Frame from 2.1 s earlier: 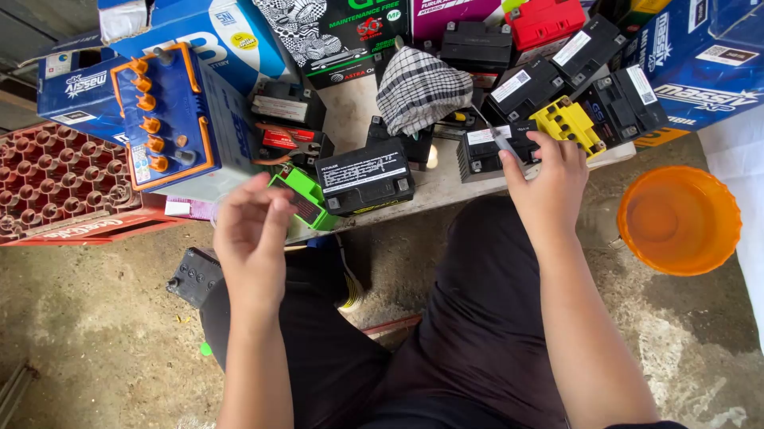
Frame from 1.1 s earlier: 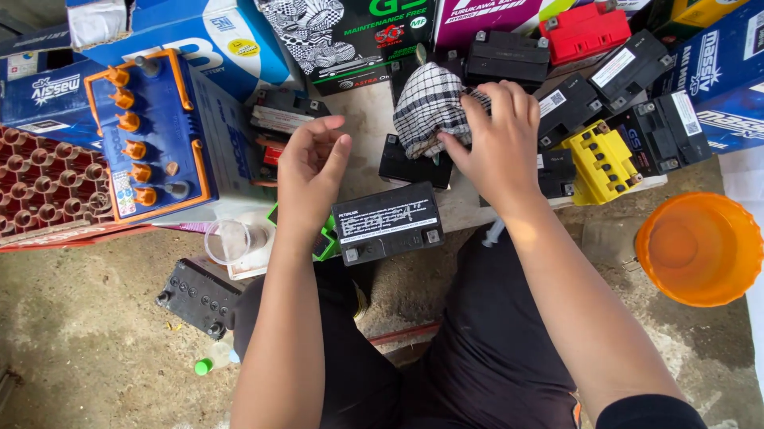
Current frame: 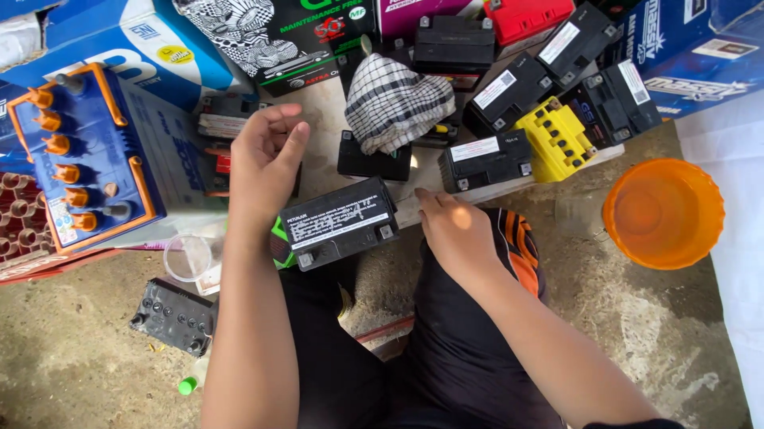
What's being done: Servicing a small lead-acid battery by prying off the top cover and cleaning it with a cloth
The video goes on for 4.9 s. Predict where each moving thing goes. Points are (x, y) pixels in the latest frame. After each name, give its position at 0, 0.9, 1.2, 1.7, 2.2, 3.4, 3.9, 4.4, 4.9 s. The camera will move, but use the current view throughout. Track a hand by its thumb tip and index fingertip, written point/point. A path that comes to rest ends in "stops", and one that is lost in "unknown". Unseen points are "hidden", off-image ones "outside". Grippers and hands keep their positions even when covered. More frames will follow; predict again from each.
checkered cloth: (394, 104) (394, 104) (403, 105) (294, 53) (304, 122) (314, 107) stops
black and orange screwdriver: hidden hidden hidden hidden hidden hidden (249, 244) (254, 272) (301, 404)
left hand: (301, 125)/(297, 109) (350, 124)/(359, 83) (366, 137)/(387, 80) (241, 83)/(230, 55) (298, 133)/(279, 96) (238, 266)/(240, 256) (275, 265)/(269, 256) (276, 291)/(276, 280) outside
right hand: (424, 213)/(421, 199) (416, 216)/(407, 189) (412, 212)/(406, 190) (404, 203)/(396, 184) (406, 195)/(395, 177) (407, 205)/(416, 165) (412, 202)/(417, 170) (426, 208)/(437, 178) (340, 408)/(321, 382)

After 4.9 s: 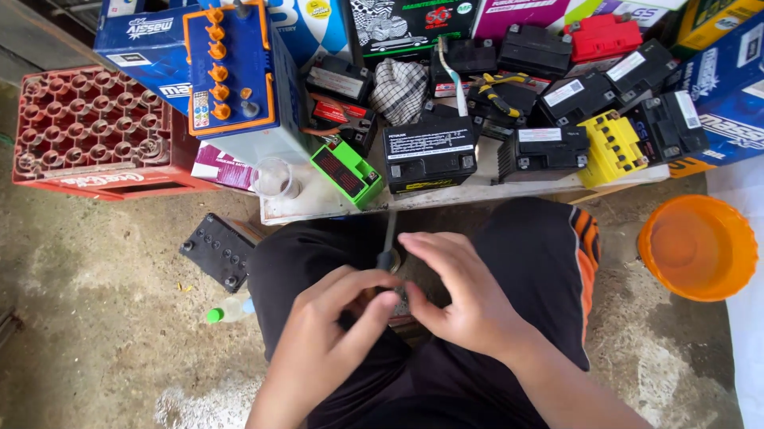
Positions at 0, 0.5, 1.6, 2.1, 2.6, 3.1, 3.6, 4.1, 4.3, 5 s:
labelled black battery top cover: (430, 143) (430, 143) (430, 143) (430, 143) (430, 143) (430, 143) (437, 123) (438, 114) (438, 113) (439, 103)
black and orange screwdriver: (387, 256) (635, 110) (605, 85) (598, 90) (585, 89) (577, 93) (575, 95) (570, 98) (567, 98) (559, 94)
left hand: (392, 298)/(402, 283) (493, 138)/(500, 56) (450, 104)/(459, 86) (450, 109)/(463, 89) (445, 108)/(463, 77) (428, 162)/(455, 101) (433, 134)/(451, 98) (431, 115)/(435, 110) (430, 117)/(433, 112) (422, 131)/(427, 120)
right hand: (407, 283)/(406, 243) (642, 113)/outside (650, 82)/(681, 31) (639, 76)/(667, 31) (623, 70)/(641, 39) (616, 70)/(627, 49) (614, 71)/(622, 53) (613, 73)/(624, 52) (609, 73)/(621, 53) (598, 68)/(614, 51)

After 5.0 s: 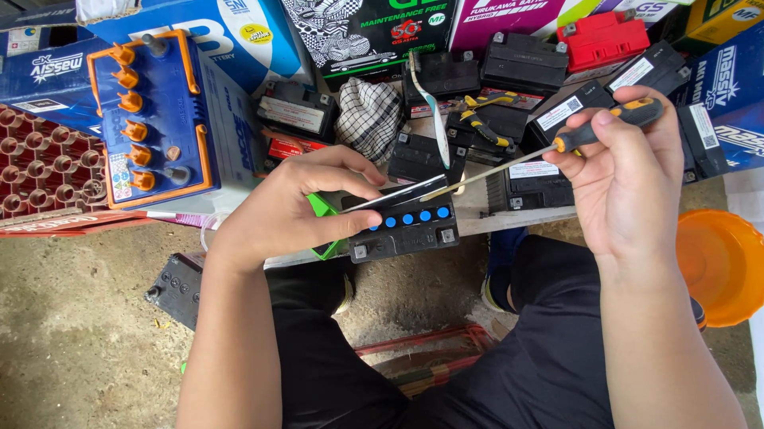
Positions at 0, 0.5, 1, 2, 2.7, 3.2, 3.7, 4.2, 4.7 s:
labelled black battery top cover: (394, 194) (385, 186) (375, 138) (290, 106) (296, 111) stops
black and orange screwdriver: (550, 148) (554, 146) (550, 145) (508, 136) (539, 138) (573, 152) (593, 154) (597, 171) (608, 237)
left hand: (378, 220)/(384, 204) (372, 191)/(368, 194) (359, 148)/(360, 149) (289, 117)/(288, 102) (326, 101)/(327, 81) (394, 198)/(421, 149) (404, 216)/(432, 157) (395, 201)/(421, 149) (419, 204)/(445, 159)
right hand: (599, 120)/(619, 98) (596, 122)/(615, 98) (598, 119)/(618, 98) (553, 112)/(572, 90) (590, 115)/(616, 80) (633, 131)/(665, 81) (661, 124)/(694, 81) (668, 142)/(649, 149) (699, 255)/(660, 244)

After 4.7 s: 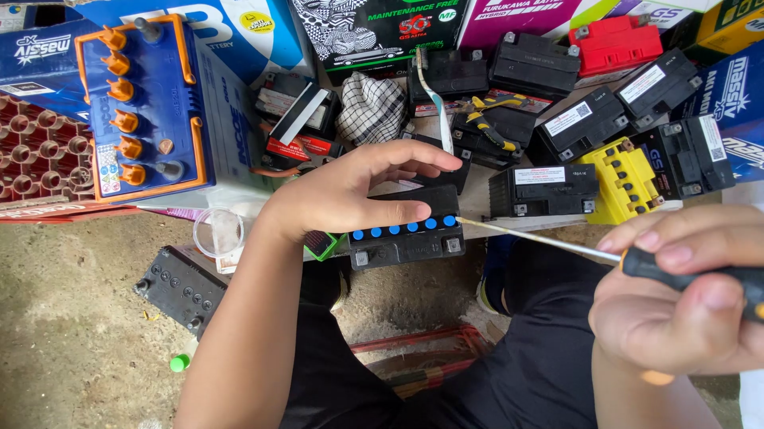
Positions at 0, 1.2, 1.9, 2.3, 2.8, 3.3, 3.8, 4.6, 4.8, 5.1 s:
black and orange screwdriver: (623, 260) (622, 171) (622, 176) (598, 173) (579, 161) (561, 159) (542, 146) (500, 143) (500, 144) (510, 147)
small blue cell cap: (449, 220) (446, 220) (440, 221) (437, 223) (434, 220) (430, 219) (405, 188) (313, 206) stops
left hand: (425, 215)/(454, 167) (424, 218)/(456, 170) (424, 218)/(455, 171) (424, 219)/(456, 172) (423, 221)/(455, 169) (422, 217)/(451, 165) (397, 187)/(410, 187) (303, 215)/(312, 211) (294, 213)/(311, 207) (300, 211)/(312, 202)
right hand: (724, 289)/(677, 269) (700, 132)/(746, 97) (707, 141)/(759, 96) (660, 142)/(721, 95) (637, 118)/(670, 91) (610, 118)/(637, 99) (601, 108)/(625, 95) (554, 103)/(577, 85) (554, 105)/(579, 85) (563, 108)/(589, 87)

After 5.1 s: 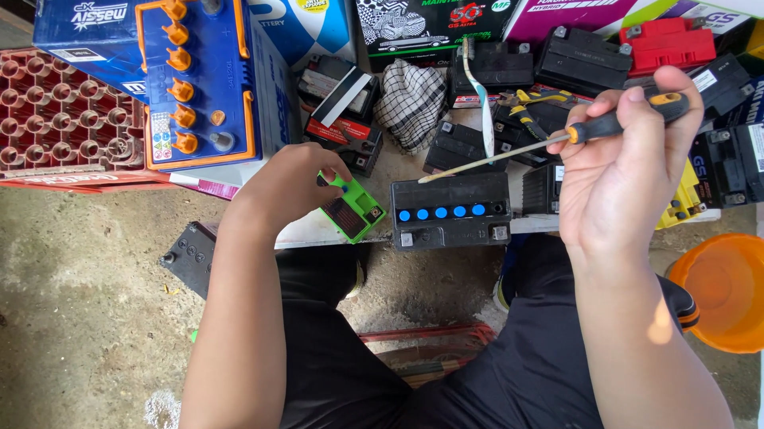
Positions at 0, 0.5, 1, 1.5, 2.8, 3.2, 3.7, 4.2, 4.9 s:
black and orange screwdriver: (563, 137) (598, 150) (659, 161) (660, 172) (655, 162) (649, 157) (640, 150) (625, 150) (618, 134)
small blue cell cap: (479, 210) (479, 210) (479, 210) (479, 210) hidden hidden hidden hidden (466, 164)
left hand: (336, 192)/(348, 184) (354, 177)/(362, 167) (462, 183)/(482, 162) (471, 200)/(491, 174) (482, 206)/(503, 165) (481, 205)/(501, 165) (484, 204)/(501, 167) (481, 203)/(501, 169) (462, 165)/(470, 160)
right hand: (626, 98)/(656, 79) (663, 108)/(693, 82) (743, 120)/(712, 139) (750, 134)/(712, 149) (729, 125)/outside (712, 121)/outside (699, 114)/(740, 84) (678, 117)/(711, 88) (689, 103)/(728, 86)

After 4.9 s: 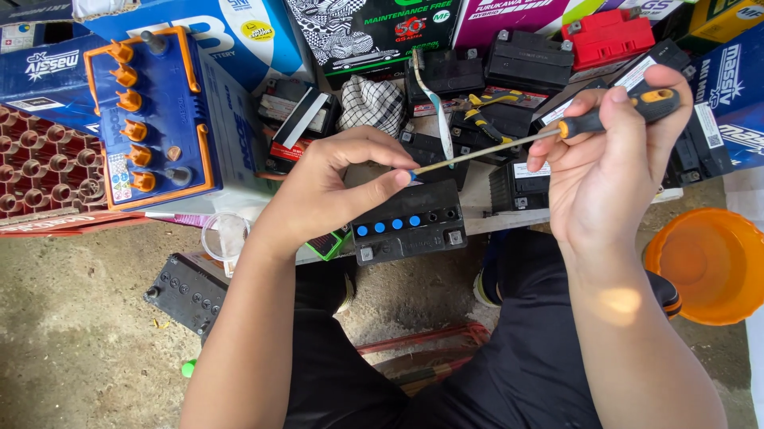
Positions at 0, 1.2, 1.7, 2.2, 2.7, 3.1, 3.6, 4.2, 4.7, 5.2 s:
black and orange screwdriver: (554, 132) (523, 130) (542, 143) (549, 149) (563, 152) (575, 181) (570, 205) (570, 171) (560, 156) (552, 154)
small blue cell cap: (412, 176) (305, 197) (304, 196) hidden hidden hidden hidden hidden hidden hidden
left hand: (406, 178)/(414, 173) (294, 201)/(312, 193) (295, 200)/(311, 192) (299, 201)/(309, 193) (301, 186)/(315, 168) (372, 183)/(391, 162) (401, 202)/(425, 173) (413, 216)/(433, 177) stops
right hand: (611, 98)/(642, 79) (578, 90)/(602, 73) (594, 104)/(619, 74) (599, 108)/(630, 73) (614, 115)/(652, 73) (645, 144)/(617, 171) (644, 177)/(622, 196) (634, 132)/(675, 97) (605, 125)/(638, 92) (594, 112)/(621, 88)

